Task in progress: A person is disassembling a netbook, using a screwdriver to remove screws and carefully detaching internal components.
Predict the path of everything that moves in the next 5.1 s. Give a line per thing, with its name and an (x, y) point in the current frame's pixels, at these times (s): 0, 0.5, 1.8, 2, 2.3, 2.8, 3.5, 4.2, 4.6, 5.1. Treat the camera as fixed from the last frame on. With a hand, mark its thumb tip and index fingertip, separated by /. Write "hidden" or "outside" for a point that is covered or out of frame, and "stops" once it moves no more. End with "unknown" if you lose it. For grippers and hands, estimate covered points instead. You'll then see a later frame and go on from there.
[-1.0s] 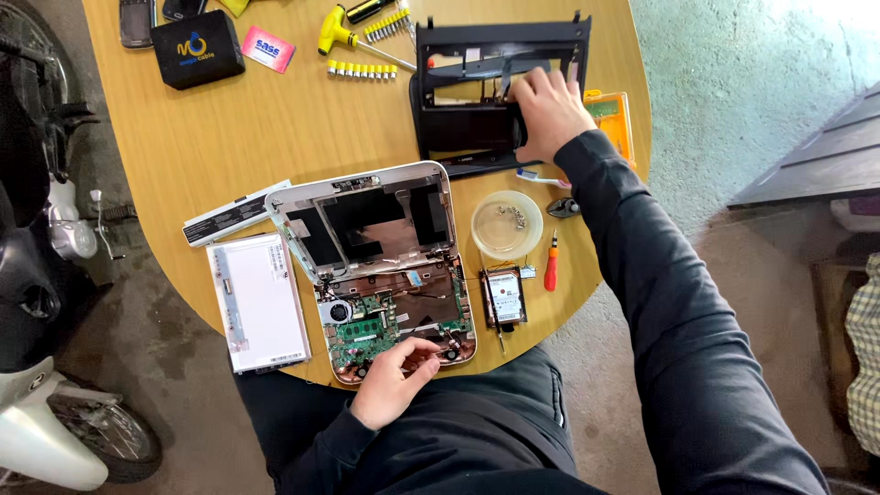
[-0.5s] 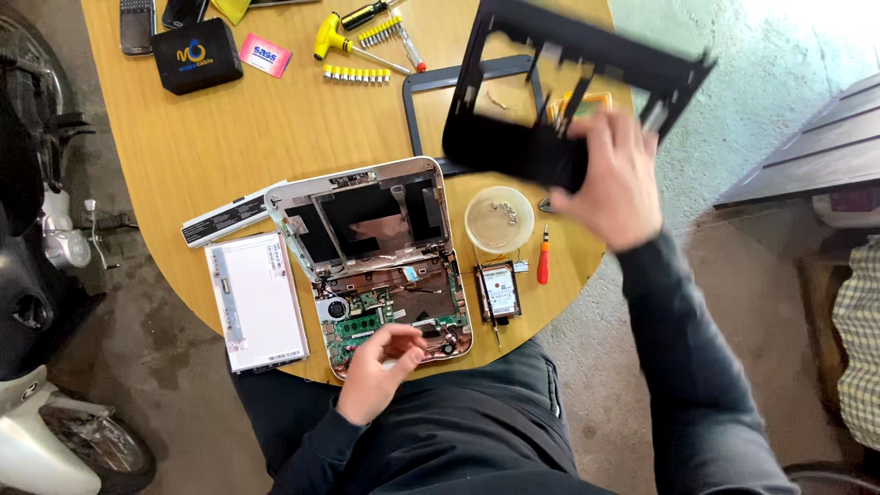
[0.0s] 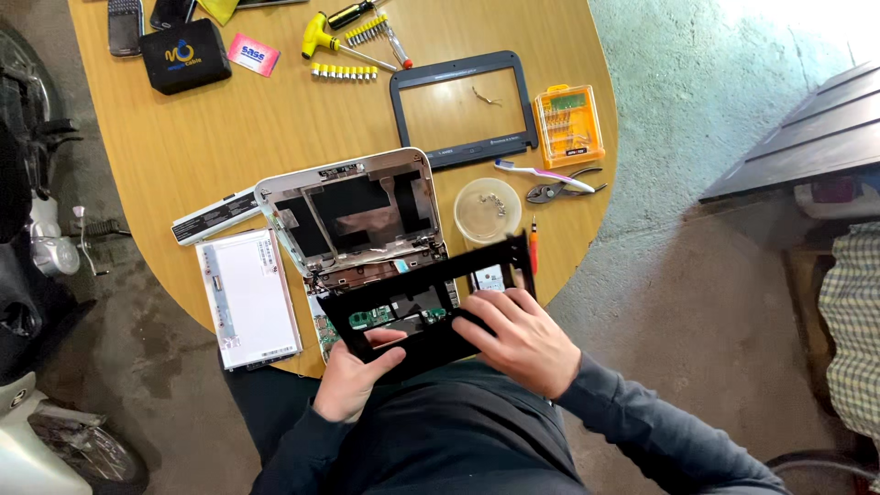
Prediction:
black netbook palmrest frame with metallic underside: (429, 311) (414, 333) (414, 423) (394, 409) (394, 406) (382, 415) (349, 347) (412, 370) (414, 373) (395, 388)
small white ribbon cable with blue tip: (485, 96) (485, 96) hidden hidden hidden hidden (401, 396) (365, 463) (360, 468) (382, 448)
left hand: (404, 350)/(404, 337) (383, 380)/(382, 366) (347, 423)/(340, 409) (337, 408)/(272, 357) (289, 404)/(285, 359) (308, 373)/(323, 340) (286, 365)/(298, 347) (366, 443)/(356, 377) (376, 439)/(364, 378) (366, 450)/(360, 395)
right hand: (482, 335)/(459, 322) (487, 112)/(488, 90) (458, 316)/(453, 318) (460, 313)/(455, 319) (453, 313)/(451, 316) (442, 309)/(440, 316) (430, 347)/(429, 358) (396, 443)/(395, 439) (396, 449)/(396, 451) (425, 423)/(425, 431)

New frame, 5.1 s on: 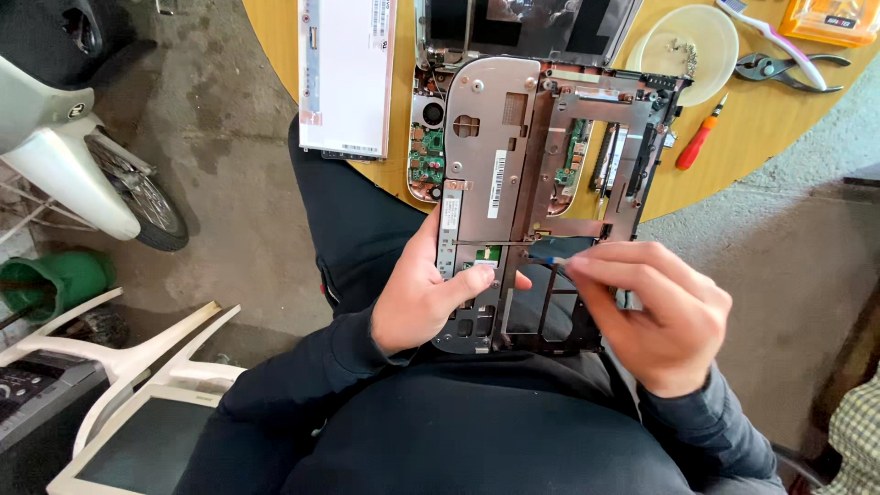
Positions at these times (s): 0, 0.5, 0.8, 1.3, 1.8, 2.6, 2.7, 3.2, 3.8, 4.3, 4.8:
black netbook palmrest frame with metallic underside: (553, 209) (559, 210) (557, 210) (560, 210) (561, 209) (553, 207) (553, 206) (548, 206) (556, 208) (558, 211) (558, 230)
small white ribbon cable with blue tip: (555, 260) (516, 271) (508, 256) (512, 255) (525, 254) (519, 260) (519, 260) (512, 260) (513, 262) (514, 259) (609, 279)
right hand: (575, 261)/(577, 269) (532, 279)/(533, 276) (531, 259)/(524, 258) (535, 263)/(524, 252) (552, 246)/(555, 251) (546, 263)/(546, 258) (545, 262)/(546, 259) (539, 262)/(543, 257) (536, 262)/(541, 267) (540, 265)/(536, 268) (649, 269)/(642, 270)

